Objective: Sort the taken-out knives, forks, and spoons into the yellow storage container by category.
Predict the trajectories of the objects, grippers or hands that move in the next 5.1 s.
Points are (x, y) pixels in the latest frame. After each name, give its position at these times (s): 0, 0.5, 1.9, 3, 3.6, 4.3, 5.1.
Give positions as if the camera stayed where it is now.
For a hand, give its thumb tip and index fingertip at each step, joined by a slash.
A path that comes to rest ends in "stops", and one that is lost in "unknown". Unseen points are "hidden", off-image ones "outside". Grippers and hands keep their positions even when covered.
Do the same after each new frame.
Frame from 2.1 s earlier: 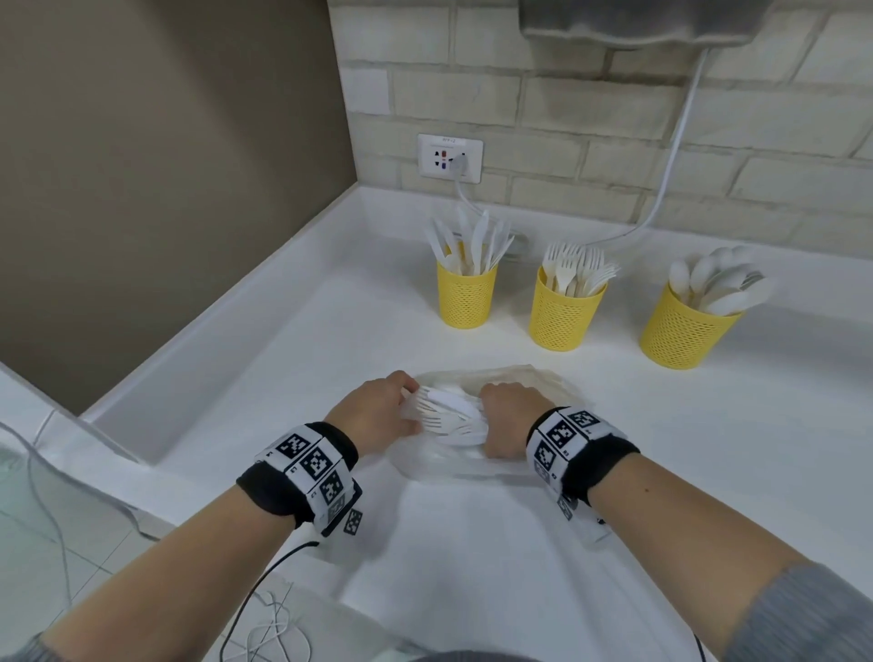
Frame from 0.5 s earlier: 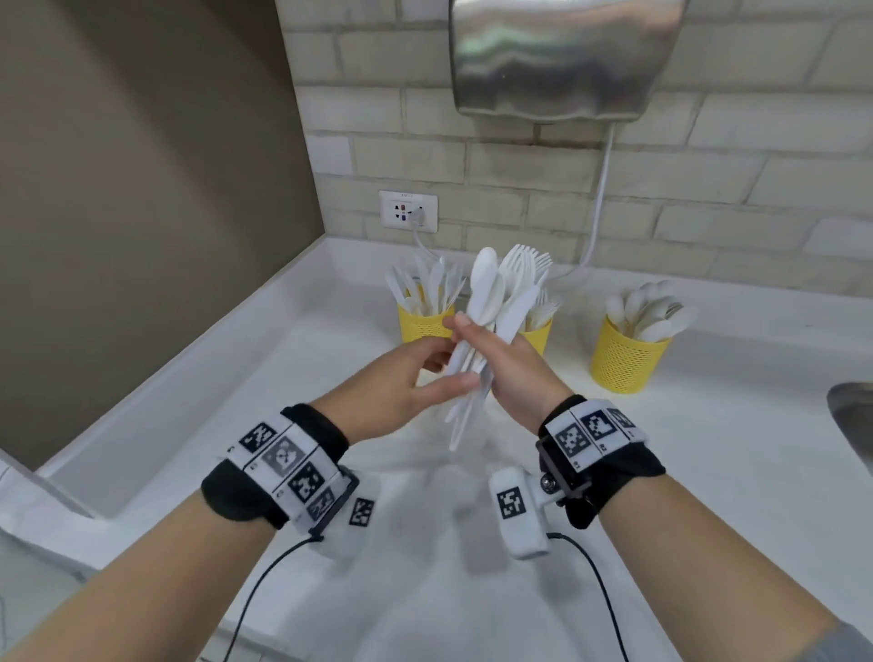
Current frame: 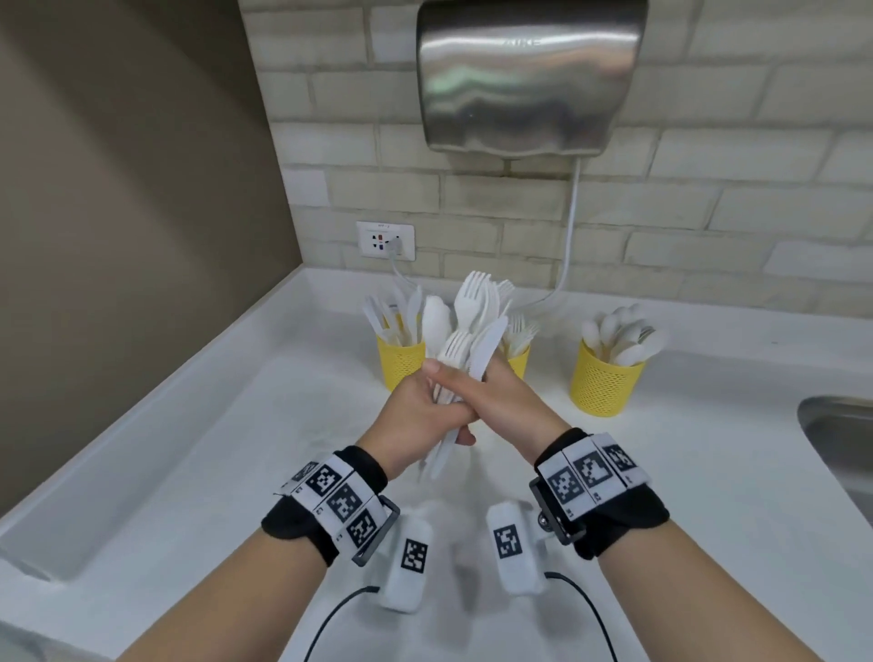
bunch of white plastic cutlery: (461, 348) (440, 347) (472, 357) (395, 323) (327, 303) (326, 297) (325, 291)
white plastic knives: hidden (476, 329) (568, 305) (423, 212) (389, 293) (390, 268) (341, 290)
left hand: (480, 407)/(489, 381) (469, 374)/(471, 373) (482, 396)/(480, 376) (409, 350)/(398, 330) (343, 322)/(337, 309) (346, 316)/(338, 305) (350, 323)/(350, 313)
right hand: (429, 357)/(434, 350) (465, 338)/(475, 349) (534, 263)/(533, 278) (454, 175)/(446, 183) (402, 303)/(409, 307) (398, 267)/(395, 279) (307, 315)/(327, 321)

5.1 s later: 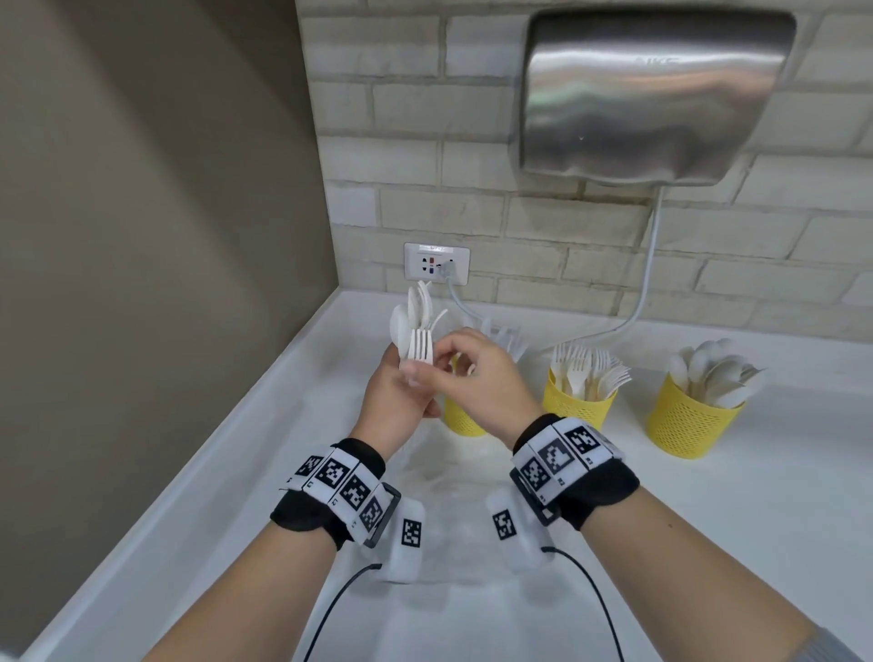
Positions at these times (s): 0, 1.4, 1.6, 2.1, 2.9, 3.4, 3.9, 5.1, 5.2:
bunch of white plastic cutlery: (416, 332) (441, 343) (450, 349) (485, 356) (518, 345) (508, 348) (516, 347) (509, 342) (521, 344)
white plastic forks: hidden (514, 339) (537, 331) (544, 346) (631, 324) (596, 346) (568, 364) stops
left hand: (438, 366)/(436, 354) (453, 350)/(462, 349) (460, 357)/(461, 355) (495, 366)/(505, 382) (526, 356)/(532, 361) (516, 360)/(522, 362) (529, 362)/(534, 360) (524, 352)/(524, 354) (534, 354)/(532, 334)
right hand: (408, 363)/(425, 368) (523, 315)/(507, 326) (538, 310)/(530, 322) (495, 355)/(514, 370) (611, 308)/(648, 306) (583, 332)/(599, 311) (571, 322)/(569, 321) (590, 387)/(593, 353) (594, 387)/(593, 354)

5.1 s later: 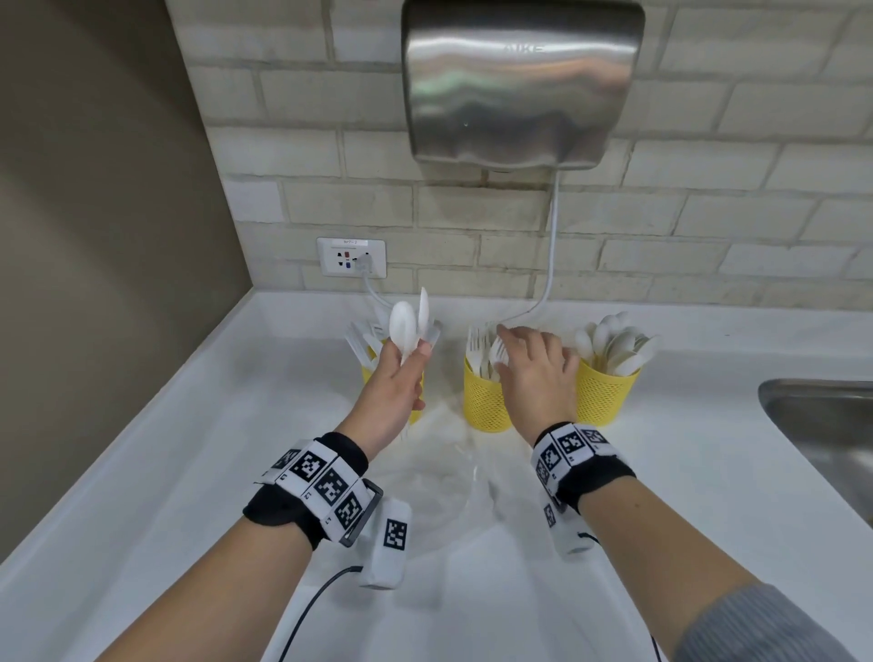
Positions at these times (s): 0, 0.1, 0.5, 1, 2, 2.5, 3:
bunch of white plastic cutlery: (408, 332) (418, 332) (503, 312) (674, 324) (620, 344) stops
left hand: (427, 340)/(428, 342) (435, 341)/(434, 321) (508, 329)/(510, 320) (666, 307)/(661, 331) (603, 370)/(592, 361) (604, 365)/(593, 361) (602, 372)/(603, 363)
right hand: (501, 368)/(502, 335) (505, 368)/(503, 337) (494, 390)/(483, 349) (637, 339)/(625, 344) (617, 337)/(612, 294) (650, 338)/(650, 310) (649, 363)/(649, 330)

